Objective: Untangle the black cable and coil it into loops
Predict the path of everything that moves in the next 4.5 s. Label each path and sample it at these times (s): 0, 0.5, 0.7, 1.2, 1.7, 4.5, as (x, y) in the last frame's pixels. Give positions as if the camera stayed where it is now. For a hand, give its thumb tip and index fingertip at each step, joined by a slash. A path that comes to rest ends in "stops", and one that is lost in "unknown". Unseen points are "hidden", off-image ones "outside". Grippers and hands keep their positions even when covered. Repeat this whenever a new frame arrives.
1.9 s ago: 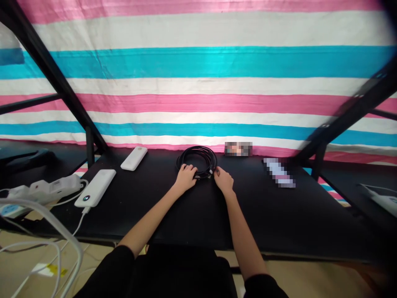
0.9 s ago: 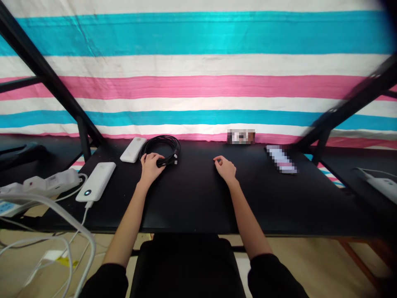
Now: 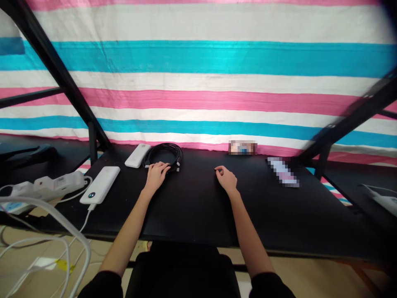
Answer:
left hand: (168, 166)/(171, 165) (171, 166)/(168, 163) (169, 166)/(170, 167) (176, 155)/(174, 158) (181, 156)/(178, 153) unknown

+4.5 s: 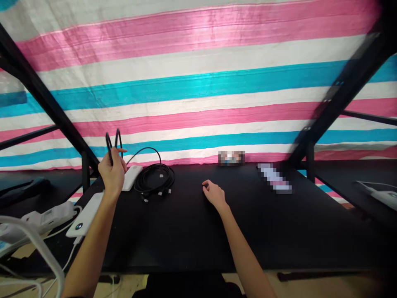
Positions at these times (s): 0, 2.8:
right hand: (201, 186)/(203, 185) outside

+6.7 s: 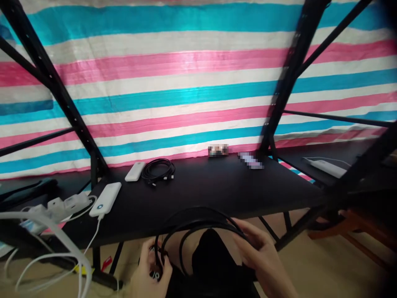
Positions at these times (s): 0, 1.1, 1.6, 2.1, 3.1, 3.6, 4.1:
single black cable: (198, 228) (210, 221) (196, 232) (213, 240) (180, 214) (195, 207) (181, 228)
left hand: (170, 253)/(160, 241) (126, 240)/(115, 244) (107, 237)/(105, 252) (140, 210)/(137, 234) (127, 222)/(141, 240) (80, 241)/(94, 253) (146, 233)/(146, 242)

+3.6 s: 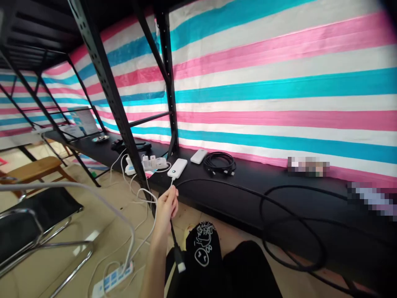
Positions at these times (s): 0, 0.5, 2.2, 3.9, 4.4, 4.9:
single black cable: (273, 211) (248, 220) (275, 229) outside (387, 287) (282, 229)
left hand: (175, 185)/(178, 197) (211, 206)/(208, 212) (192, 187)/(192, 187) (220, 203)/(212, 204) (266, 219)/(256, 222) (300, 238)/(285, 236)

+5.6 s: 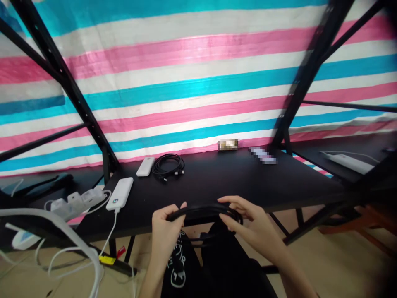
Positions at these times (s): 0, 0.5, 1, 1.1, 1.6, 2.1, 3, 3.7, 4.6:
single black cable: (205, 219) (227, 220) (227, 237) (222, 231) (212, 238) (193, 239) (208, 245) (231, 260) (229, 194)
left hand: (188, 205)/(179, 228) (194, 213)/(175, 199) unknown
right hand: (221, 216)/(217, 207) (246, 219)/(241, 218) (252, 242)/(244, 237) (250, 226)/(242, 222) (228, 218)/(218, 207) (209, 222)/(205, 222) (225, 208)/(210, 208) (254, 233)/(246, 241) (241, 190)/(236, 195)

